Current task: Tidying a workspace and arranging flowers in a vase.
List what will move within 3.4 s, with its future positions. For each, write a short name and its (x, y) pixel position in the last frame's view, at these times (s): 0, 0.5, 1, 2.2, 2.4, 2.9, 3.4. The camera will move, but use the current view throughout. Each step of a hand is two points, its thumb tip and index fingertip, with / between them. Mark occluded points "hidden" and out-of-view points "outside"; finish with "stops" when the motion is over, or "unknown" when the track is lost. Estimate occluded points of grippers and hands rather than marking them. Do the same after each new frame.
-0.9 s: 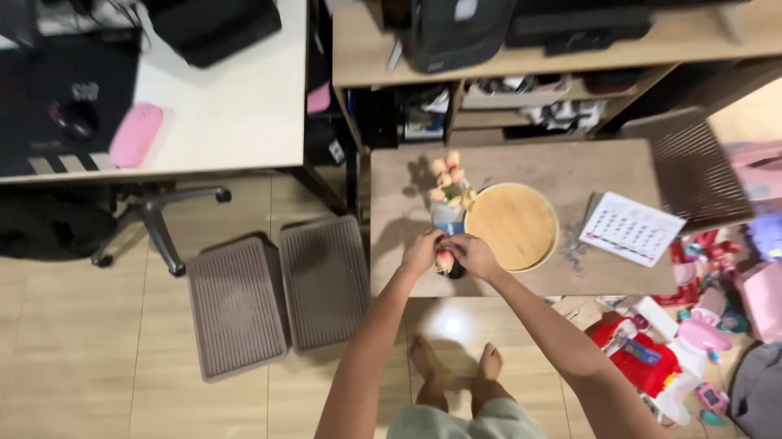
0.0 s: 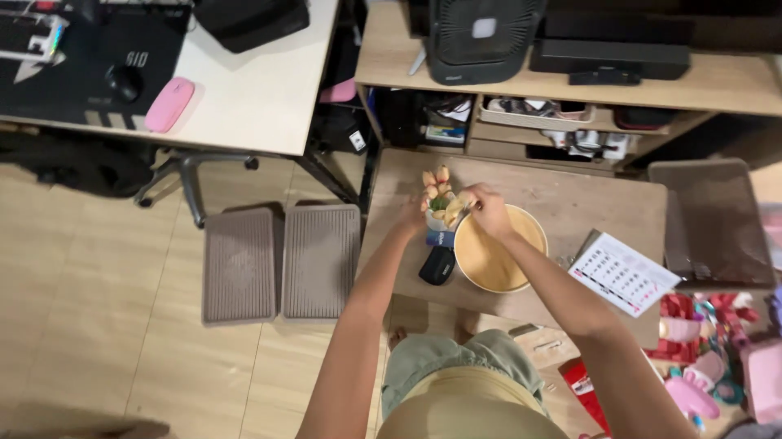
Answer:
white vase with peach flowers: (440, 210) (420, 184) (425, 189) (374, 47) (381, 47) (390, 35) (391, 23)
left hand: (424, 215)/(426, 193) (421, 207)/(425, 187) (421, 210)/(414, 185) (391, 60)/(377, 51) (396, 66)/(383, 55) (407, 58)/(386, 45) (441, 118)/(440, 114)
right hand: (475, 203)/(463, 188) (448, 177)/(451, 163) (436, 182)/(431, 176) (394, 103)/(406, 87) (395, 98)/(405, 78) (404, 84)/(416, 54) (433, 133)/(443, 102)

